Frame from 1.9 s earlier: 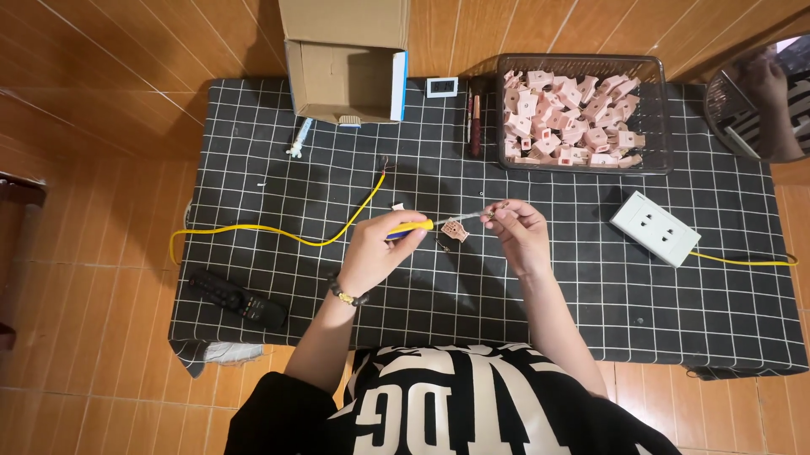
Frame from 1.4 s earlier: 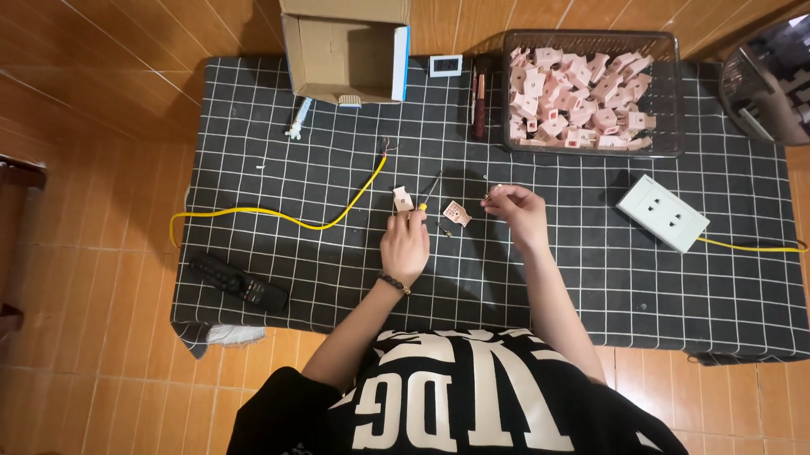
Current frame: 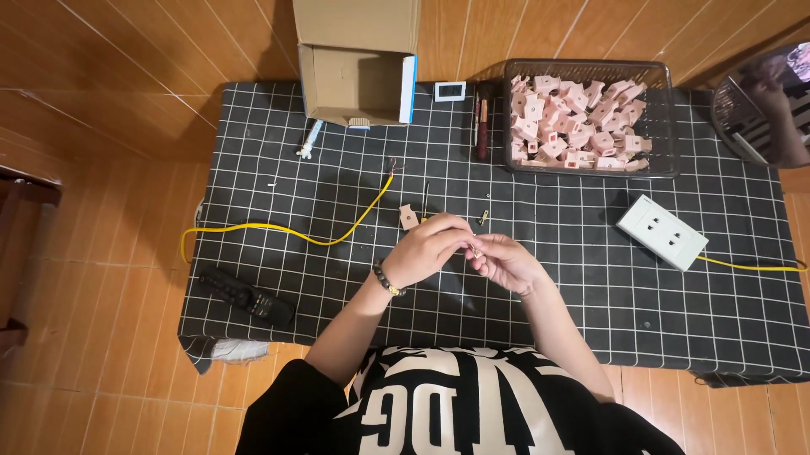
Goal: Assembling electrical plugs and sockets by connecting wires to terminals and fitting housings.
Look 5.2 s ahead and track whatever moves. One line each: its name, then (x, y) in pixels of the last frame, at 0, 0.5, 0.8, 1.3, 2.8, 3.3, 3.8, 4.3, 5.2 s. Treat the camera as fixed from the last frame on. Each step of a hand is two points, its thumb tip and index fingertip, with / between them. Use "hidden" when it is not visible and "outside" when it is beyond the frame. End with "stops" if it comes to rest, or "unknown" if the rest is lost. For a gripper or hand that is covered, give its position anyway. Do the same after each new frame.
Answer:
yellow and blue screwdriver: (424, 214) (426, 223) (423, 230) (425, 228) (418, 192) (441, 201) (460, 206) (430, 217) (459, 223)
brass plug pin: (475, 250) (490, 224) (507, 218) (512, 216) (489, 228) stops
left hand: (463, 239)/(468, 241) (430, 253)/(419, 229) (419, 238)/(423, 222) (418, 236)/(419, 223) (420, 201)/(418, 186) (443, 207)/(444, 193) (462, 211)/(464, 197) (437, 213)/(440, 204) (466, 224)/(470, 213)
right hand: (478, 238)/(466, 243) (498, 225)/(489, 218) (515, 212)/(508, 207) (522, 216)/(514, 204) (492, 221)/(490, 217) stops

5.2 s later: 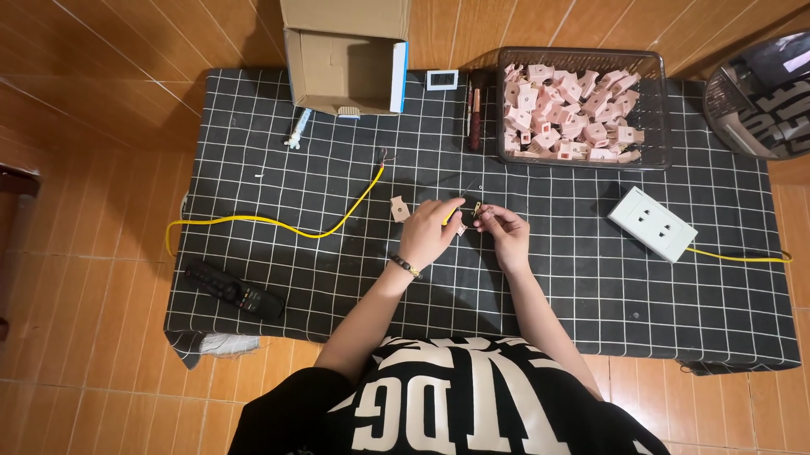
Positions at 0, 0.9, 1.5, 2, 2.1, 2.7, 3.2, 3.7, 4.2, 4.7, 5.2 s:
yellow and blue screwdriver: (452, 214) (437, 223) (432, 234) (432, 232) (432, 227) (431, 227) (429, 228) (422, 225) (414, 231) (414, 235) (414, 240)
brass plug pin: (483, 219) (490, 214) (494, 227) (493, 225) (494, 223) (493, 222) (490, 222) (493, 210) (493, 211) (482, 225) (501, 217)
left hand: (459, 215)/(463, 203) (430, 226)/(432, 215) (425, 238)/(430, 228) (426, 227)/(425, 227) (428, 232)/(432, 215) (425, 222)/(428, 220) (423, 222)/(427, 217) (421, 227)/(423, 218) (417, 235)/(410, 231) (475, 229)/(483, 222) (422, 199)/(421, 192)
right hand: (486, 213)/(483, 208) (499, 212)/(496, 201) (504, 222)/(504, 212) (498, 220)/(499, 215) (498, 220)/(499, 215) (496, 220)/(496, 214) (495, 217)/(496, 215) (492, 211)/(493, 207) (503, 208)/(500, 200) (483, 224)/(484, 219) (502, 215)/(502, 214)

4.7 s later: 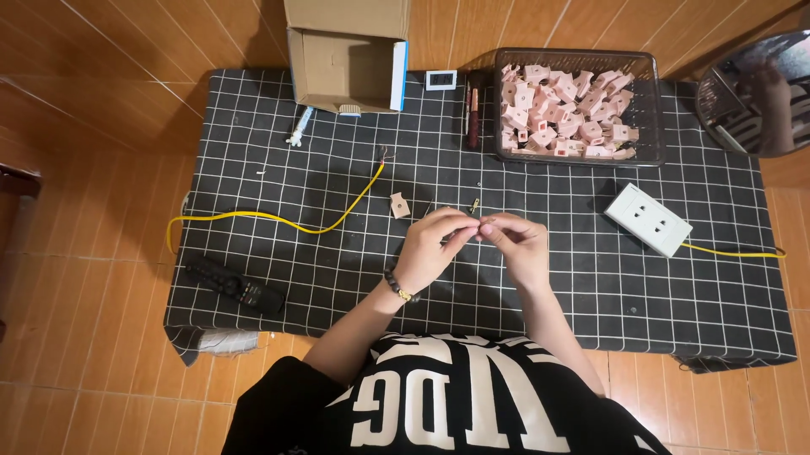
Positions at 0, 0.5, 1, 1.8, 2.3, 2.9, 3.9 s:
yellow electrical cable: (290, 222) (290, 222) (296, 223) (317, 233) (320, 234) (324, 232) (330, 238)
brass plug pin: (481, 226) (499, 219) (506, 215) (480, 222) (479, 219) (480, 232) (489, 229)
left hand: (474, 229)/(481, 223) (421, 201)/(420, 195) (383, 185)/(382, 175) (458, 223)/(461, 218) (466, 227)/(469, 218) (467, 232)/(472, 232) (471, 224)/(466, 207)
right hand: (481, 225)/(483, 221) (500, 216)/(500, 215) (517, 211)/(515, 208) (480, 223)/(483, 220) (482, 213)/(484, 213) (481, 232)/(486, 233) (496, 226)/(497, 222)

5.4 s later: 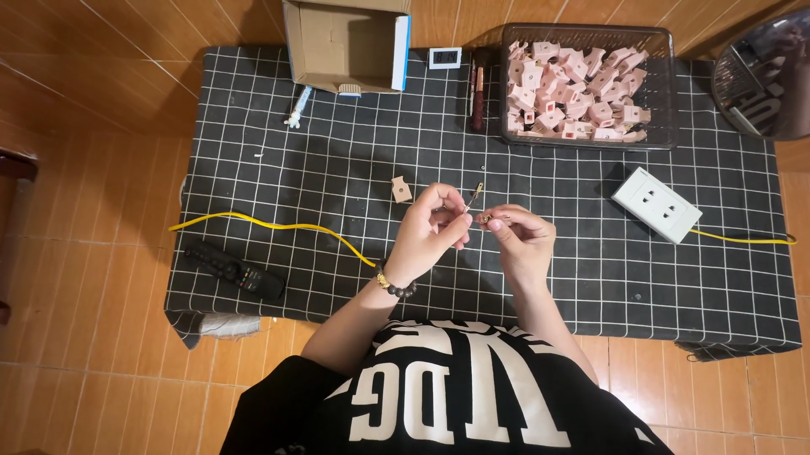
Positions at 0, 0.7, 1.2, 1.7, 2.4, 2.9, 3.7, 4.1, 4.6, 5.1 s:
yellow and blue screwdriver: hidden hidden hidden hidden (405, 201) (417, 226) (422, 221) (426, 220) (425, 213) (419, 208)
left hand: (469, 217)/(462, 205) (471, 223)/(464, 204) (468, 225)/(464, 208) (460, 214)/(454, 185) (399, 215)/(400, 204) (412, 233)/(413, 220) (421, 225)/(425, 213) (420, 217)/(429, 203) (417, 207)/(426, 184) (413, 208)/(425, 195)
right hand: (490, 221)/(495, 213) (476, 233)/(482, 232) (478, 225)/(480, 224) (485, 216)/(487, 212) (505, 207)/(502, 201) (503, 210)/(501, 201) (488, 214)/(489, 207) (488, 212)/(488, 205) (494, 209)/(495, 203) (485, 206)/(489, 202)

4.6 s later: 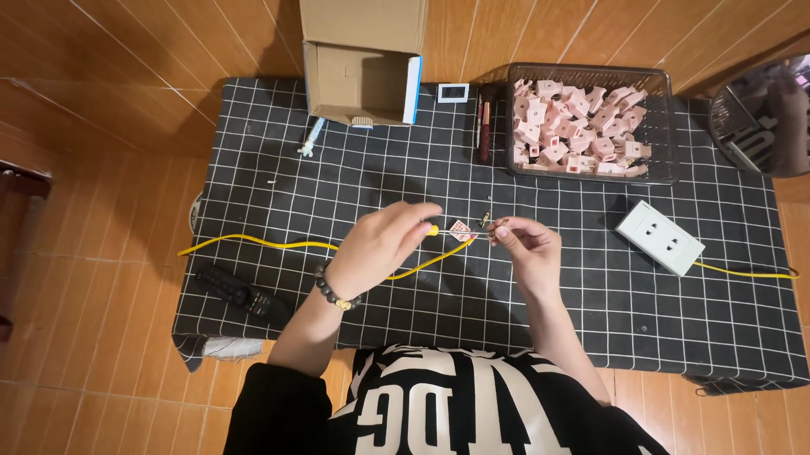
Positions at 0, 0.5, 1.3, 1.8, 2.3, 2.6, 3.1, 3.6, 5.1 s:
yellow and blue screwdriver: (433, 230) (427, 225) (368, 208) (368, 208) (368, 208) (368, 208) (368, 208) (368, 208) (380, 199)
brass plug pin: (486, 219) (486, 219) (483, 216) (482, 215) (483, 223) (487, 228) stops
brass plug pin: (492, 233) (490, 227) (483, 222) (481, 204) hidden hidden hidden (484, 253) (484, 255)
left hand: (426, 224)/(435, 203) (422, 225)/(434, 213) (451, 237)/(456, 230) (438, 231)/(444, 228) (449, 242)/(454, 231) (460, 246)/(467, 235) (467, 252)/(477, 237) (460, 246)/(478, 238) (386, 215)/(388, 202)
right hand: (498, 227)/(500, 221) (490, 224)/(494, 220) (499, 215)/(492, 212) (484, 219)/(495, 217) (482, 223)/(482, 216) (493, 220)/(490, 217) (492, 231)/(491, 224) (493, 229)/(489, 226) (485, 233)/(490, 226)

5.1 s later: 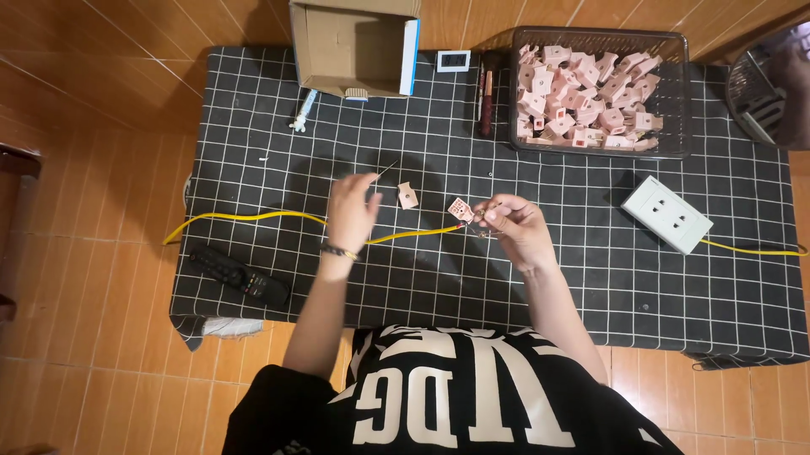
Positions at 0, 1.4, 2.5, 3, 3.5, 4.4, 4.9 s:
yellow and blue screwdriver: (375, 178) (416, 218) (426, 211) (432, 217) (427, 212) (372, 187) (372, 196)
yellow electrical cable: (319, 220) (315, 223) (316, 226) (315, 227) (316, 224) (313, 220) (324, 240)
brass plug pin: (490, 212) (484, 220) (484, 216) (488, 215) (488, 211) (492, 206) (499, 196)
brass plug pin: (483, 235) (488, 244) (491, 242) (497, 242) (497, 241) (490, 226) (485, 177)
left hand: (382, 194)/(385, 180) (412, 225)/(413, 217) (428, 212)/(433, 189) (424, 216)/(443, 203) (428, 204)/(441, 176) (373, 191)/(368, 173) (439, 230)/(449, 219)
right hand: (485, 212)/(490, 205) (490, 219)/(497, 212) (492, 214)/(496, 210) (494, 211)/(497, 208) (491, 212)/(493, 208) (500, 201)/(501, 199) (502, 182)/(479, 192)

